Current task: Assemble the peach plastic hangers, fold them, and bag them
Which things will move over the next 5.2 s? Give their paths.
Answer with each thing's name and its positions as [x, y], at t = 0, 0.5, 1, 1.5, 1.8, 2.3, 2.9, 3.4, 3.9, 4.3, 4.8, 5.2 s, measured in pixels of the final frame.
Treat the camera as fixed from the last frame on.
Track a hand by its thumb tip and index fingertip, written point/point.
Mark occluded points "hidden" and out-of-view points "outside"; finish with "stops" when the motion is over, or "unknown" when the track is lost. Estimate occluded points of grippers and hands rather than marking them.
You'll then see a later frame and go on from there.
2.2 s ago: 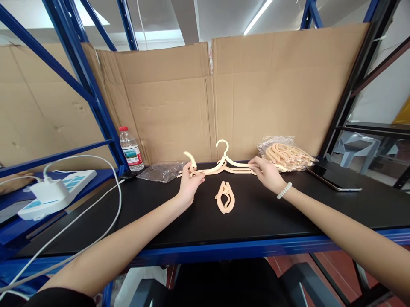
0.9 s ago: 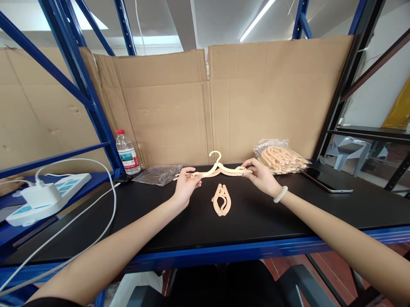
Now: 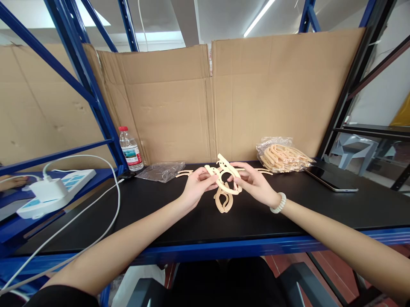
peach plastic folding hanger: [226, 176] [225, 177] [230, 190] [237, 204] [238, 196] [244, 197] [243, 196] [238, 195] stops
peach plastic folding hanger: [222, 169] [222, 169] [222, 169] [222, 169] [222, 169] [222, 169] [222, 169] [222, 169] [222, 169] [223, 169] [226, 159] [230, 153]
left hand: [221, 176]/[217, 174] [222, 177]/[219, 177] [228, 182]/[229, 180] [237, 194]/[233, 187] [231, 190]/[229, 178] [231, 212]/[237, 193] [227, 213]/[238, 200] [211, 182]/[216, 175] [197, 183]/[199, 179] [202, 185]/[206, 183] [205, 179]/[203, 177] [206, 171]/[200, 165]
right hand: [235, 179]/[229, 164] [236, 180]/[229, 176] [234, 182]/[231, 174] [229, 184]/[228, 181] [235, 178]/[233, 174] [241, 182]/[236, 181] [251, 218]/[230, 191] [245, 187]/[237, 176] [251, 173]/[244, 168] [247, 175]/[242, 174] [249, 167]/[250, 169] [254, 163]/[254, 165]

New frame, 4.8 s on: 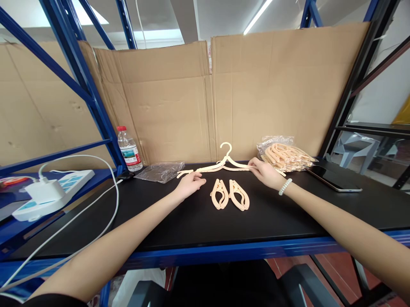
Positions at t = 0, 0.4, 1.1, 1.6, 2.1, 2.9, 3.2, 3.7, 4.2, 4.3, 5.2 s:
peach plastic folding hanger: [239, 195] [239, 195] [239, 195] [239, 195] [239, 195] [239, 195] [239, 195] [239, 195] [239, 195] [239, 195] [241, 187]
peach plastic folding hanger: [227, 159] [230, 153] [224, 161] [222, 160] [227, 168] [232, 183] [233, 184] [227, 194] [200, 192] [203, 193] [207, 187]
left hand: [205, 180]/[203, 177] [206, 171]/[200, 165] [209, 175]/[210, 170] [209, 174]/[209, 170] [207, 168]/[203, 163] [227, 183]/[225, 178] [228, 184]/[227, 180] [225, 179]/[227, 178] [204, 181]/[199, 185] [204, 183]/[200, 187] [235, 212]/[229, 185]
right hand: [250, 167]/[251, 169] [255, 163]/[255, 164] [254, 163]/[255, 164] [250, 167]/[244, 159] [257, 159]/[256, 153] [238, 181]/[239, 178] [237, 182]/[238, 180] [237, 187]/[226, 176] [243, 171]/[237, 170] [242, 172]/[237, 171] [228, 207]/[226, 186]

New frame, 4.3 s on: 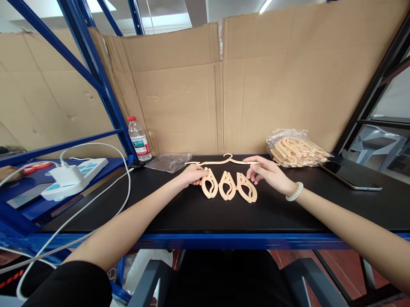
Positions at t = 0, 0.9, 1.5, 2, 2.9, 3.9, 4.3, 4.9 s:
peach plastic folding hanger: [227, 186] [230, 179] [231, 175] stops
peach plastic folding hanger: [247, 188] [250, 178] stops
peach plastic folding hanger: [229, 159] [229, 159] [229, 159] [233, 159] [230, 146] [233, 151] [230, 150] [237, 161]
left hand: [211, 174]/[206, 178] [241, 203]/[236, 177] [220, 171]/[222, 172] [208, 169]/[211, 168] [208, 153]/[200, 151] [214, 160]/[211, 161] stops
right hand: [250, 164]/[244, 163] [234, 198]/[232, 177] [256, 163]/[251, 158] [256, 165]/[258, 167] [263, 160]/[267, 162] [274, 152]/[263, 151] [268, 154]/[259, 155] [267, 151]/[265, 145]

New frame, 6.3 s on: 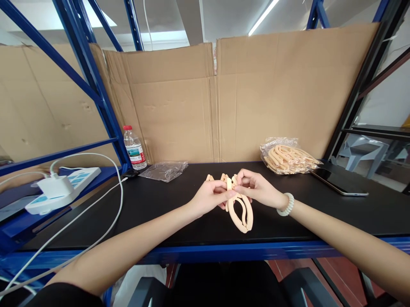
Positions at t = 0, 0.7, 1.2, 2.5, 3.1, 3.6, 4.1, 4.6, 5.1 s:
peach plastic folding hanger: [224, 181] [224, 181] [224, 181] [221, 168] stops
peach plastic folding hanger: [237, 182] [237, 182] [237, 182] [233, 170] stops
peach plastic folding hanger: [209, 181] [209, 181] [213, 187] [207, 169] stops
peach plastic folding hanger: [239, 207] [262, 182] [259, 186] [246, 169] stops
clear plastic bag: [163, 171] [163, 171] [163, 171] [163, 171] [163, 171] [169, 162] [232, 206] stops
left hand: [238, 192]/[235, 194] [226, 181]/[223, 179] [225, 188]/[225, 182] [227, 182]/[224, 168] [189, 176]/[191, 163] [172, 168]/[174, 168] [226, 227]/[226, 228] [229, 271]/[234, 228] [218, 261]/[229, 235]
right hand: [235, 188]/[242, 185] [256, 170]/[254, 170] [251, 174]/[247, 168] [227, 178]/[227, 166] [240, 194]/[232, 187] [238, 195]/[230, 194] [252, 165]/[246, 165] [232, 214]/[226, 191] [232, 218]/[223, 192]

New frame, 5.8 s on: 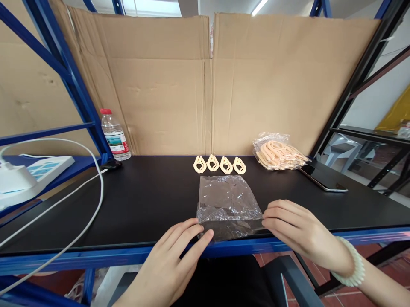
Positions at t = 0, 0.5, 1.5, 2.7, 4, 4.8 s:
peach plastic folding hanger: [240, 165] [240, 165] [240, 165] [251, 179] [254, 220] [236, 204]
clear plastic bag: [228, 206] [226, 209] [224, 207] [223, 208] [219, 205] [219, 205]
left hand: [192, 251]/[213, 236] [192, 253]/[200, 256] [210, 261]/[210, 267] [212, 234]/[232, 229] [216, 240]/[223, 225] [214, 237]/[224, 210]
right hand: [272, 231]/[260, 229] [271, 221]/[267, 226] [275, 221]/[261, 220] [261, 182]/[255, 178] [302, 256]/[273, 239] [243, 225]/[233, 212]

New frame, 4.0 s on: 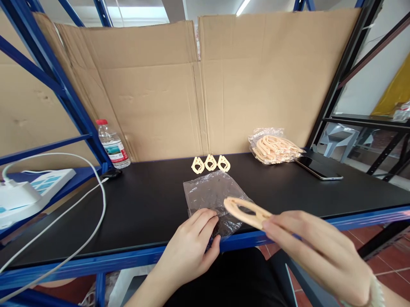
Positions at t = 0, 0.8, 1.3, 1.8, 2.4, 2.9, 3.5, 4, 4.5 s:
peach plastic folding hanger: [224, 164] [224, 164] [224, 164] [224, 164] [224, 164] [224, 165] [248, 180] [256, 201] [274, 212]
peach plastic folding hanger: [249, 213] [232, 200] [226, 193] [223, 188] stops
left hand: [217, 236]/[222, 221] [214, 234]/[222, 207] [215, 234]/[224, 209] [215, 234]/[226, 209] [216, 234]/[226, 209] [218, 233]/[223, 220] [219, 234]/[223, 218] [217, 233]/[222, 211] [216, 233]/[222, 205]
right hand: [294, 242]/[265, 229] [240, 219]/[230, 208] [245, 211]/[234, 201] [234, 196]/[232, 197] [239, 193]/[233, 194] [235, 161]/[218, 157] [267, 189]/[254, 187] [278, 236]/[263, 219] [338, 284]/[300, 248]

